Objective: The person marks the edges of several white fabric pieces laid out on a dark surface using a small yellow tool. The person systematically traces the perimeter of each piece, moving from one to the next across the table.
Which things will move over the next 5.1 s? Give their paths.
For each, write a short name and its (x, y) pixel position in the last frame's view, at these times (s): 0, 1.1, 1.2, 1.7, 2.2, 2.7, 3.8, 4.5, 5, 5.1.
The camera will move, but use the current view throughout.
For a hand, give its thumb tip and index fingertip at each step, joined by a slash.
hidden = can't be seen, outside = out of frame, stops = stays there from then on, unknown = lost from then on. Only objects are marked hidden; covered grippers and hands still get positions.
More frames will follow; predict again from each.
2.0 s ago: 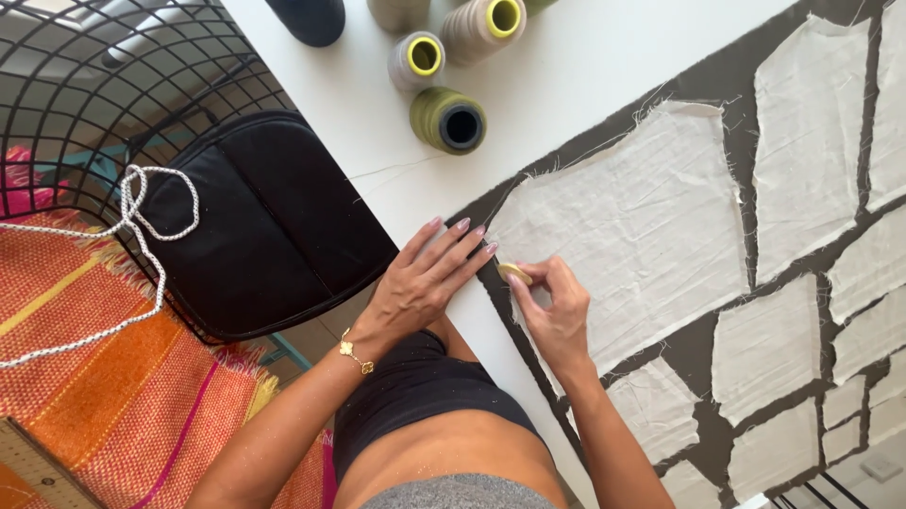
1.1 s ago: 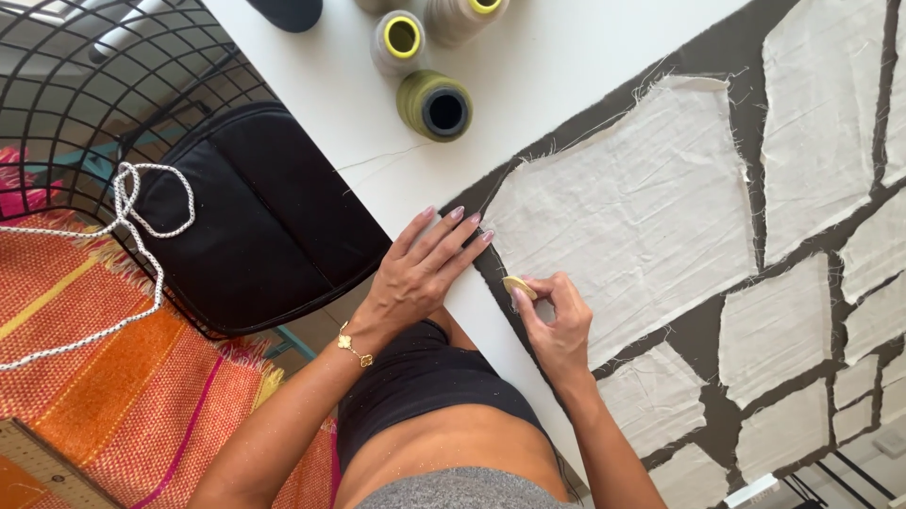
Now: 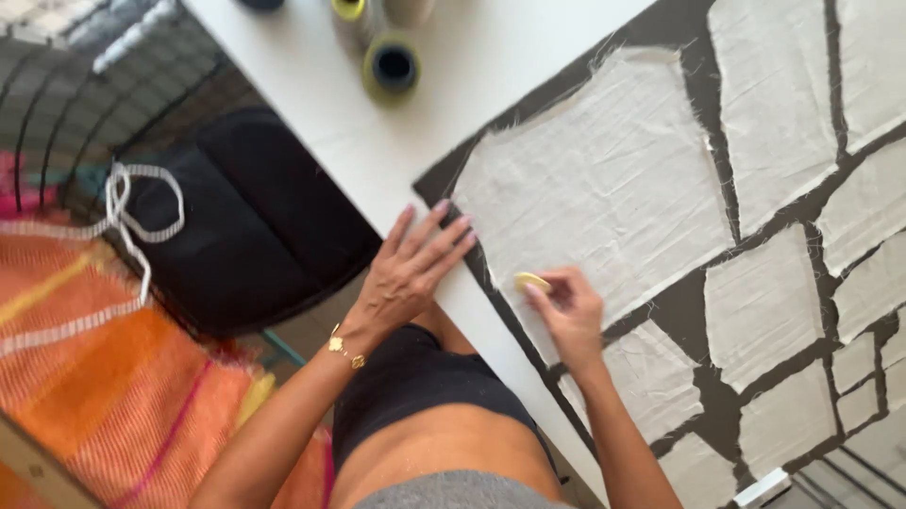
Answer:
yellow tailor's chalk: (531, 283) (509, 292) (512, 298) (519, 306) (531, 325) (538, 334) (612, 375) (592, 372) (571, 384) (617, 381)
left hand: (447, 255)/(478, 233) (491, 287)/(498, 264) (492, 289)/(499, 265) (491, 287)/(501, 263) (510, 298)/(502, 264) (510, 297)/(502, 265) (509, 300)/(507, 270) (526, 379)/(559, 377) (543, 387)/(570, 382) (542, 387)/(565, 384)
right hand: (525, 286)/(538, 275) (499, 295)/(510, 285) (504, 302)/(516, 294) (511, 310)/(523, 301) (527, 329)/(537, 322) (532, 337)/(542, 330) (612, 379)/(619, 367) (590, 371)/(596, 359) (567, 384)/(574, 372) (619, 388)/(629, 373)

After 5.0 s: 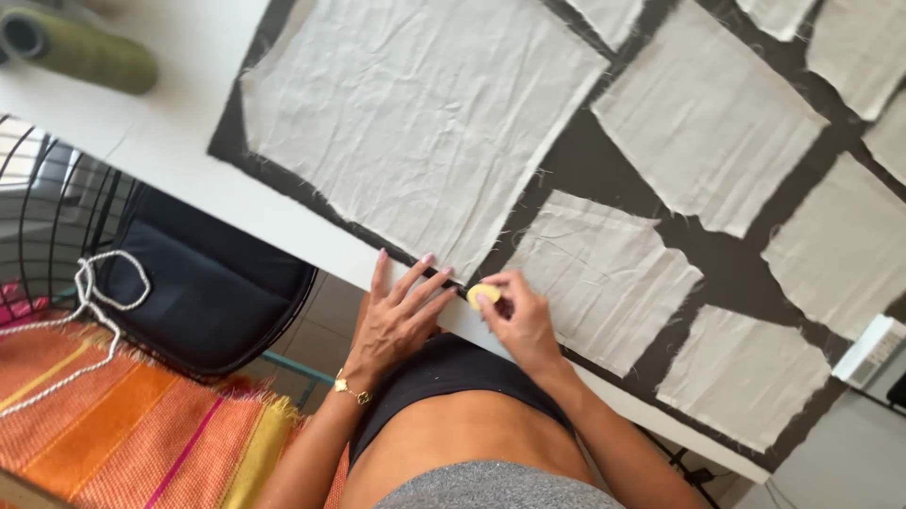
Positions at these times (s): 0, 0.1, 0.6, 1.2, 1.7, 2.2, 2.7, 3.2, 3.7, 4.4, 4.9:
yellow tailor's chalk: (484, 296) (532, 273) (646, 242) (602, 227) (596, 221) (600, 222) (711, 322) (702, 292) (679, 287) (540, 273) (485, 281)
left hand: (439, 306)/(458, 290) (441, 308)/(459, 295) (498, 308)/(478, 305) (484, 302)/(478, 312) (479, 297)/(474, 307) (482, 296)/(471, 304) (523, 325)/(545, 309) (571, 329)/(582, 297) (594, 340)/(590, 295) (561, 317)/(557, 282) (496, 338)/(501, 314)
right hand: (478, 296)/(484, 282) (535, 279)/(544, 260) (635, 246)/(647, 238) (596, 236)/(607, 227) (590, 230)/(602, 222) (590, 226)/(604, 223) (703, 322)/(712, 317) (695, 295)/(706, 287) (672, 294)/(684, 287) (531, 282)/(531, 262) (483, 281)/(484, 267)

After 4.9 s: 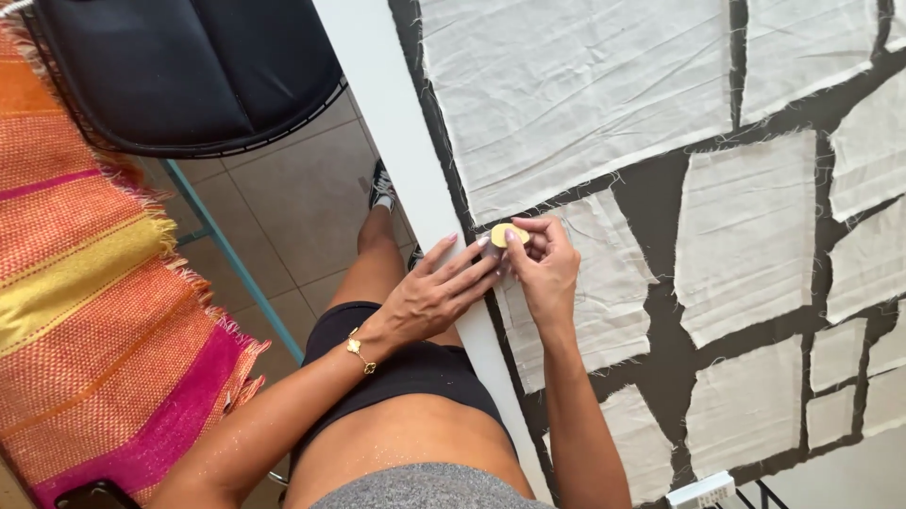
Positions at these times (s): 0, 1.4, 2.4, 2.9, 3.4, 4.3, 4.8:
yellow tailor's chalk: (508, 235) (569, 214) (623, 194) (636, 192) (630, 190) (644, 223) (654, 243)
left hand: (482, 292)/(501, 274) (478, 281)/(503, 271) (479, 279)/(505, 271) (581, 263)/(606, 233) (589, 259)/(617, 231) (595, 260)/(626, 230) (594, 260)/(628, 230)
right hand: (508, 232)/(515, 222) (570, 208)/(578, 201) (629, 188)/(635, 183) (634, 194)/(645, 185) (620, 190)/(627, 178) (637, 220)/(643, 210) (649, 241)/(653, 230)

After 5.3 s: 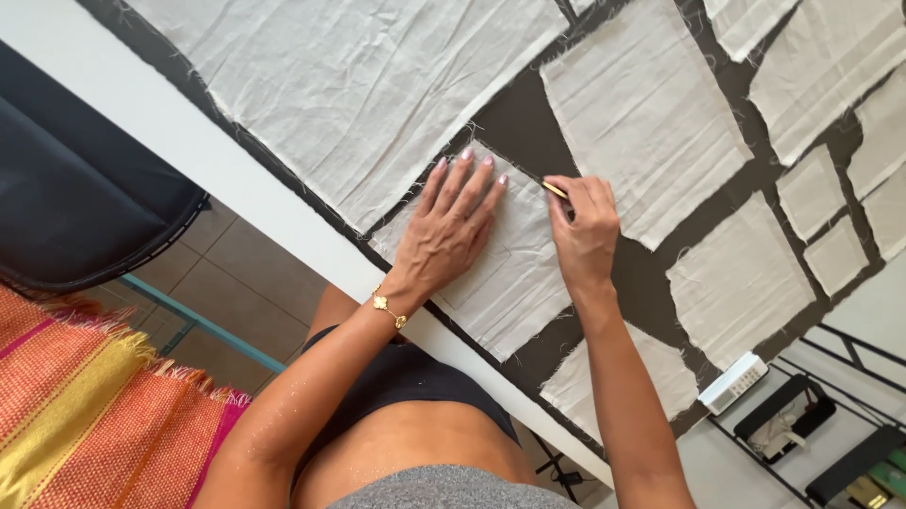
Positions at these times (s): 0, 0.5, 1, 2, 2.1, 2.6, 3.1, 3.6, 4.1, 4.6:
yellow tailor's chalk: (555, 189) (605, 202) (584, 206) (601, 214) (595, 210) (590, 210) (606, 232) (619, 247) (625, 256) (658, 283)
left hand: (492, 218)/(509, 177) (509, 233)/(533, 201) (532, 243)/(558, 211) (539, 245)/(568, 214) (539, 246)/(571, 213) (541, 246)/(571, 213) (543, 246)/(572, 214) (541, 247)/(571, 214) (542, 247)/(571, 213) (540, 249)/(574, 221)
right hand: (550, 190)/(548, 178) (596, 205)/(597, 194) (580, 208)/(578, 197) (592, 214)/(609, 208) (587, 209)/(601, 207) (583, 212)/(595, 211) (598, 234)/(609, 230) (612, 249)/(622, 248) (618, 257)/(628, 256) (651, 284)/(664, 282)

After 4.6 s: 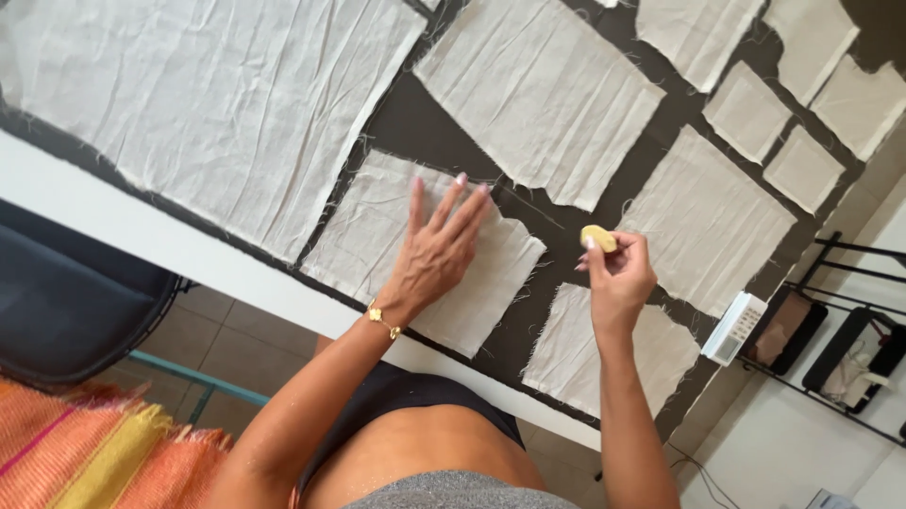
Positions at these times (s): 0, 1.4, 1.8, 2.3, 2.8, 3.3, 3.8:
yellow tailor's chalk: (597, 239) (551, 270) (537, 286) (576, 233) (555, 263) (553, 265) (532, 293)
left hand: (469, 235)/(490, 199) (535, 255)/(553, 229) (536, 259)/(552, 229) (538, 259)/(557, 230) (537, 260)/(557, 230) (517, 280)/(544, 263) (522, 285)/(549, 262)
right hand: (590, 242)/(603, 236) (550, 270)/(562, 259) (536, 288)/(549, 277) (572, 233)/(590, 230) (549, 262)/(567, 260) (543, 269)/(560, 265) (525, 297)/(540, 297)

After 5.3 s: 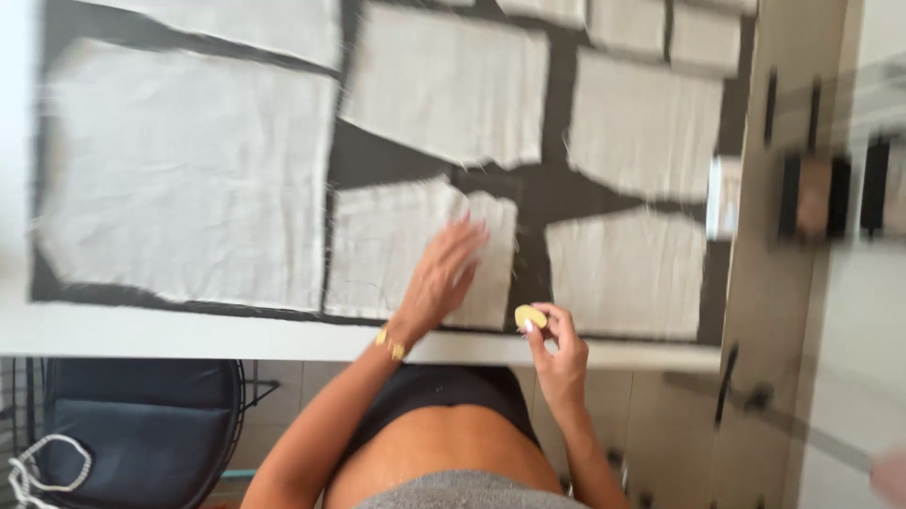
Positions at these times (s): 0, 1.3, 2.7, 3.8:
yellow tailor's chalk: (529, 317) (338, 315) (336, 288) (382, 317)
left hand: (476, 263)/(489, 234) (343, 349)/(341, 348) (322, 343)/(316, 321) (330, 343)/(327, 315)
right hand: (531, 324)/(539, 304) (339, 322)/(347, 314) (340, 303)/(345, 292) (382, 324)/(389, 317)

